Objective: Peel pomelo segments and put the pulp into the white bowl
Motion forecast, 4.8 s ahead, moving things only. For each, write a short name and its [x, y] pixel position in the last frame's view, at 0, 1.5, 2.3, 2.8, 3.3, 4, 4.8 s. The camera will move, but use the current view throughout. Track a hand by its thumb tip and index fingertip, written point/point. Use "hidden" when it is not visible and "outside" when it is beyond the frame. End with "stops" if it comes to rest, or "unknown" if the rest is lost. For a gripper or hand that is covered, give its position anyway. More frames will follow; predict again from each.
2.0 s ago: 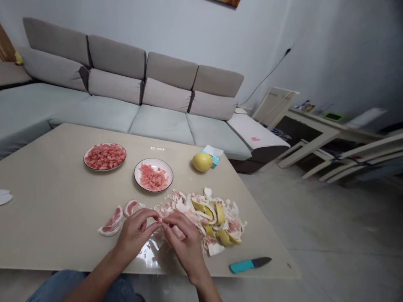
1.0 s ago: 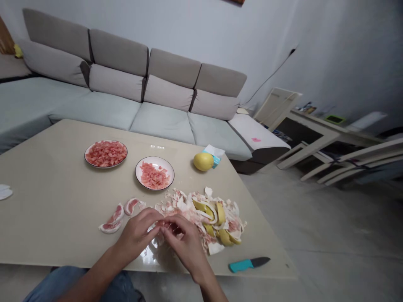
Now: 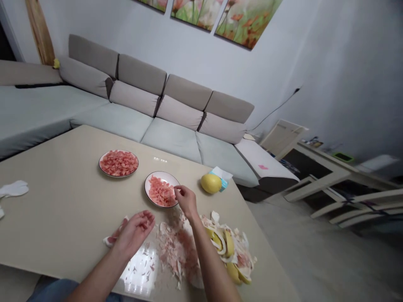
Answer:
pink pomelo pulp piece: [146, 221] [163, 231] [162, 228] [151, 219] [160, 223] [167, 233] [170, 239]
left hand: [147, 222]/[146, 213] [168, 233]/[169, 224] [167, 230]/[164, 223] [158, 217]/[156, 216] [162, 226]/[161, 219] [168, 236]/[167, 231] [172, 243]/[170, 236]
right hand: [176, 190]/[173, 189] [177, 217]/[174, 222] [168, 227]/[165, 226] [163, 177]/[164, 174] [167, 223]/[163, 224] [173, 233]/[170, 237] [175, 238]/[173, 243]

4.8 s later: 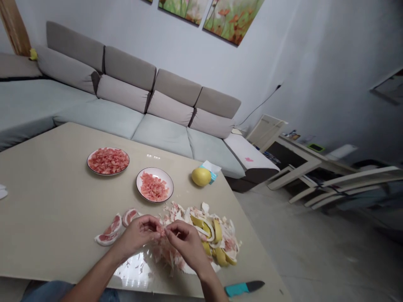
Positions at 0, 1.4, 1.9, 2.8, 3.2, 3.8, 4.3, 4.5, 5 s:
pink pomelo pulp piece: [161, 231] [161, 230] [161, 230] [159, 231] [153, 224] [152, 186] [148, 186] [158, 204] [166, 228]
left hand: [163, 234]/[161, 228] [160, 230]/[163, 225] [161, 234]/[165, 231] [164, 231]/[161, 233] [155, 220]/[155, 222] [161, 186]/[160, 187] [157, 177]/[159, 186] [158, 200]/[163, 200] [167, 227]/[168, 216]
right hand: [166, 229]/[164, 234] [175, 228]/[175, 231] [163, 231]/[164, 237] [163, 235]/[163, 237] [171, 228]/[170, 235] [187, 246]/[186, 251] [184, 248]/[181, 242] [180, 244]/[176, 237] [170, 238]/[167, 234]

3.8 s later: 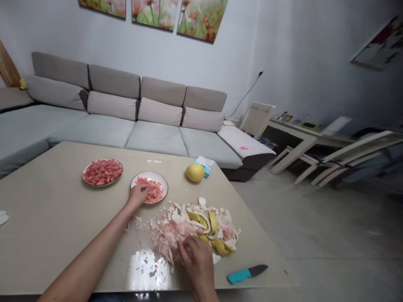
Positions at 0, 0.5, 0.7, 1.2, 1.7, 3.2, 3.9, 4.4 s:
pink pomelo pulp piece: [144, 190] [140, 191] [150, 205] [156, 225] [155, 227] [157, 236] [145, 226] [143, 222]
left hand: [153, 189]/[153, 190] [147, 180]/[151, 188] [150, 201]/[154, 201] [156, 224]/[157, 215] [154, 226]/[155, 219] [157, 231]/[156, 231] [147, 222]/[145, 219] [143, 220]/[140, 217]
right hand: [182, 241]/[183, 246] [179, 243]/[177, 239] [174, 240]/[170, 234] [161, 234]/[158, 231] [161, 235]/[157, 230] [162, 237]/[164, 244] [159, 241]/[161, 250] [163, 231]/[159, 226]

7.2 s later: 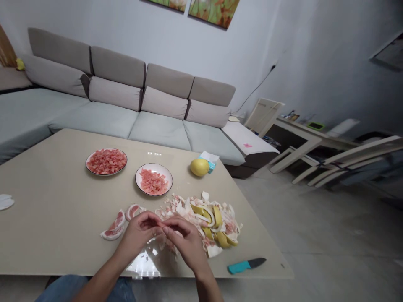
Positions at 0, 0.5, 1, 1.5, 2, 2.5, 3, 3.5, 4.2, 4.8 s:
pink pomelo pulp piece: [161, 225] [162, 226] [163, 225] [161, 221] [163, 222] [166, 224] [176, 222] [165, 224] [160, 224] [159, 228]
left hand: [164, 228]/[160, 223] [163, 227]/[164, 225] [161, 222]/[162, 221] [163, 223]/[161, 217] [160, 220]/[160, 217] [162, 224]/[161, 220] [160, 189]/[158, 182] [164, 225]/[163, 225] [160, 229]/[162, 224] [160, 228]/[160, 226]
right hand: [164, 227]/[161, 227] [164, 227]/[162, 226] [168, 221]/[166, 222] [164, 223]/[162, 221] [175, 219]/[172, 216] [175, 223]/[173, 215] [178, 224]/[176, 217] [168, 227]/[166, 218] [163, 227]/[160, 224] [161, 228]/[158, 227]

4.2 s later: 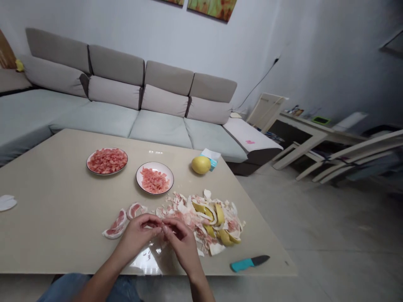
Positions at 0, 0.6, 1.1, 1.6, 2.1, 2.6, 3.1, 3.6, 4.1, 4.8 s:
pink pomelo pulp piece: [161, 223] [160, 226] [160, 229] [159, 229] [159, 224] [158, 221] [154, 219] [144, 212] [151, 213] [146, 213]
left hand: [161, 228]/[163, 223] [161, 227]/[161, 224] [163, 230]/[161, 229] [162, 226]/[160, 226] [158, 218]/[160, 218] [159, 222]/[158, 215] [154, 217]/[155, 215] [147, 209]/[146, 207] [152, 213]/[151, 211] [150, 212]/[149, 210]
right hand: [164, 226]/[161, 223] [162, 227]/[159, 226] [161, 228]/[162, 231] [162, 229]/[159, 230] [164, 221]/[163, 223] [163, 224]/[158, 220] [161, 220]/[158, 219] [157, 194]/[152, 190] [155, 214]/[151, 216] [164, 210]/[162, 213]

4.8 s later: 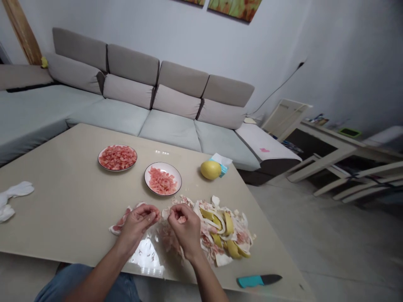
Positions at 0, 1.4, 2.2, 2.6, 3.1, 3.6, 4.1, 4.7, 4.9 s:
pomelo segment with white pith: [139, 206] hidden [142, 208] [143, 206] [178, 237] [202, 261] [182, 266] [171, 271] [172, 273]
left hand: [158, 213]/[157, 210] [159, 198]/[158, 196] [145, 210]/[141, 207] [156, 207]/[147, 202] [177, 238]/[174, 228] [188, 245]/[187, 231] [182, 267]/[181, 249] [171, 274]/[169, 244] [174, 279]/[175, 249]
right hand: [173, 212]/[170, 215] [206, 242]/[203, 228] [196, 259]/[193, 248] [189, 272]/[184, 261] [179, 249]/[175, 235] [215, 277]/[201, 257] [198, 276]/[187, 261] [194, 301]/[181, 294] outside

